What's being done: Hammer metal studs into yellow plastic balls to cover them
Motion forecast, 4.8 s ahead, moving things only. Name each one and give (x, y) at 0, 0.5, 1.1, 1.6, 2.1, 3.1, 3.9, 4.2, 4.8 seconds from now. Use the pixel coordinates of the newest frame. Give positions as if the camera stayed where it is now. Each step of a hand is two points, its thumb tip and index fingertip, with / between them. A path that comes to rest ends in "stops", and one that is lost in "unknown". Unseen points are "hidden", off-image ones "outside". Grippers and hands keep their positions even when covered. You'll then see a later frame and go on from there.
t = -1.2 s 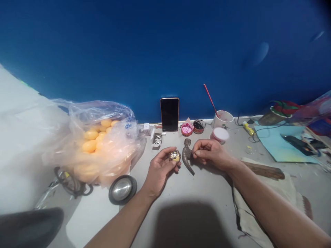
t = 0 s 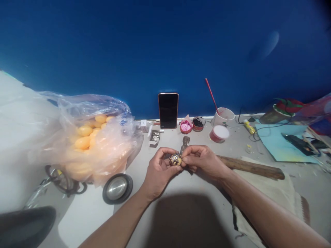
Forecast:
yellow ball covered with metal studs: (175, 159) (175, 160) (176, 161) (177, 161) (178, 161) (180, 163) (178, 161) (178, 161) (169, 152)
left hand: (184, 168)/(174, 155) (184, 168)/(174, 156) (184, 168)/(175, 156) (185, 169)/(175, 156) (185, 169)/(176, 157) (185, 170)/(178, 157) (181, 163)/(178, 155) (182, 166)/(180, 155) (167, 150)/(169, 145)
right hand: (183, 160)/(183, 160) (182, 161)/(183, 161) (181, 162)/(183, 162) (182, 163)/(183, 162) (183, 164)/(183, 162) (184, 165)/(187, 162) (183, 162)/(185, 161) (182, 164)/(185, 163) (193, 148)/(192, 150)

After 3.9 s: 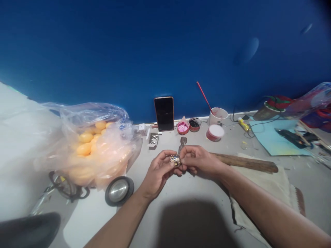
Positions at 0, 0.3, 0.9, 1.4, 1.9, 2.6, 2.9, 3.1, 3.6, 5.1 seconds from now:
yellow ball covered with metal studs: (175, 161) (176, 161) (167, 154) (166, 154) (163, 153) (167, 158) stops
left hand: (178, 162)/(176, 155) (180, 166)/(178, 155) (165, 151)/(167, 146) (165, 153)/(165, 148) (168, 156)/(162, 147) (177, 164)/(172, 153) (177, 165)/(172, 154) (178, 166)/(172, 155) (179, 168)/(174, 156) (181, 166)/(175, 156)
right hand: (180, 162)/(182, 161) (179, 163)/(182, 162) (190, 148)/(190, 150) (193, 156)/(191, 152) (192, 153)/(190, 151) (189, 154)/(188, 147) (190, 155)/(189, 150) (191, 156)/(189, 148) (189, 155)/(189, 150) (190, 158)/(186, 152)

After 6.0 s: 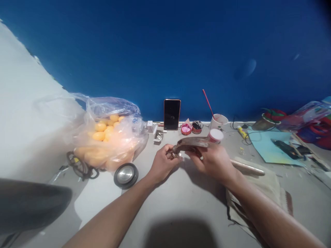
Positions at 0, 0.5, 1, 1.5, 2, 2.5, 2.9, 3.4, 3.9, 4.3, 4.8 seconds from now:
claw hammer with wooden handle: (217, 156) (219, 154) (218, 158) (225, 152) (222, 154) stops
left hand: (183, 159)/(177, 154) (181, 161)/(177, 154) (181, 160)/(176, 150) (177, 153)/(172, 144) (177, 153)/(173, 145) (178, 157)/(174, 146) (181, 157)/(177, 145) (181, 158)/(179, 148) (182, 160)/(178, 150) (182, 161)/(178, 152) (183, 161)/(179, 153)
right hand: (191, 150)/(189, 147) (192, 149)/(191, 145) (190, 152)/(189, 149) (193, 149)/(192, 148) (192, 151)/(192, 147) (193, 143)/(191, 147) (188, 148)/(187, 151) stops

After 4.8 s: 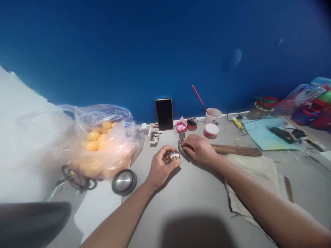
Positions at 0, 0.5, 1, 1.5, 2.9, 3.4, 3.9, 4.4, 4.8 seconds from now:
yellow ball covered with metal studs: (174, 156) (171, 157) (173, 162) (173, 162) (169, 150) (168, 150) (166, 150) stops
small metal stud: hidden hidden hidden hidden (182, 147) (183, 150) (174, 160) (176, 158) (176, 158)
left hand: (180, 161)/(176, 153) (174, 153)/(176, 151) (181, 162)/(185, 163) (182, 162)/(185, 163) (174, 154)/(171, 144) (175, 153)/(172, 144) (169, 150)/(170, 145) (172, 153)/(168, 144) (171, 154)/(166, 144)
right hand: (185, 147)/(183, 149) (185, 147)/(183, 150) (163, 136)/(163, 138) (156, 139)/(156, 137) (184, 145)/(183, 148) (186, 148)/(183, 150) (179, 157)/(177, 162) (192, 149)/(185, 144) (191, 143)/(192, 143)

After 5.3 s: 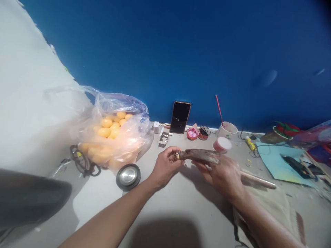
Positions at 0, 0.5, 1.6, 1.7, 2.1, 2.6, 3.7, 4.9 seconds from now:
claw hammer with wooden handle: (224, 167) (225, 162) (223, 166) (223, 163) (224, 162) (222, 163) (224, 160) (225, 160)
right hand: (199, 161)/(202, 157) (203, 158)/(208, 152) (201, 161)/(201, 155) (201, 161)/(204, 155) (202, 157)/(206, 152) stops

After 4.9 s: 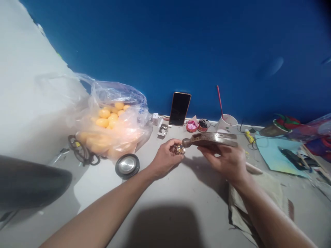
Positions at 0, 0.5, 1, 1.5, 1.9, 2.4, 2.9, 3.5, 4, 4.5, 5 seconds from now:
claw hammer with wooden handle: (222, 150) (223, 153) (223, 156) (232, 158) stops
right hand: (199, 148)/(204, 143) (199, 148)/(204, 144) (199, 148)/(203, 144) (202, 148)/(202, 147) (201, 150)/(202, 148) (203, 152)/(200, 148) (203, 152)/(200, 148) (202, 152)/(200, 148) (203, 152)/(200, 147) (205, 154)/(200, 150) (204, 155)/(200, 150)

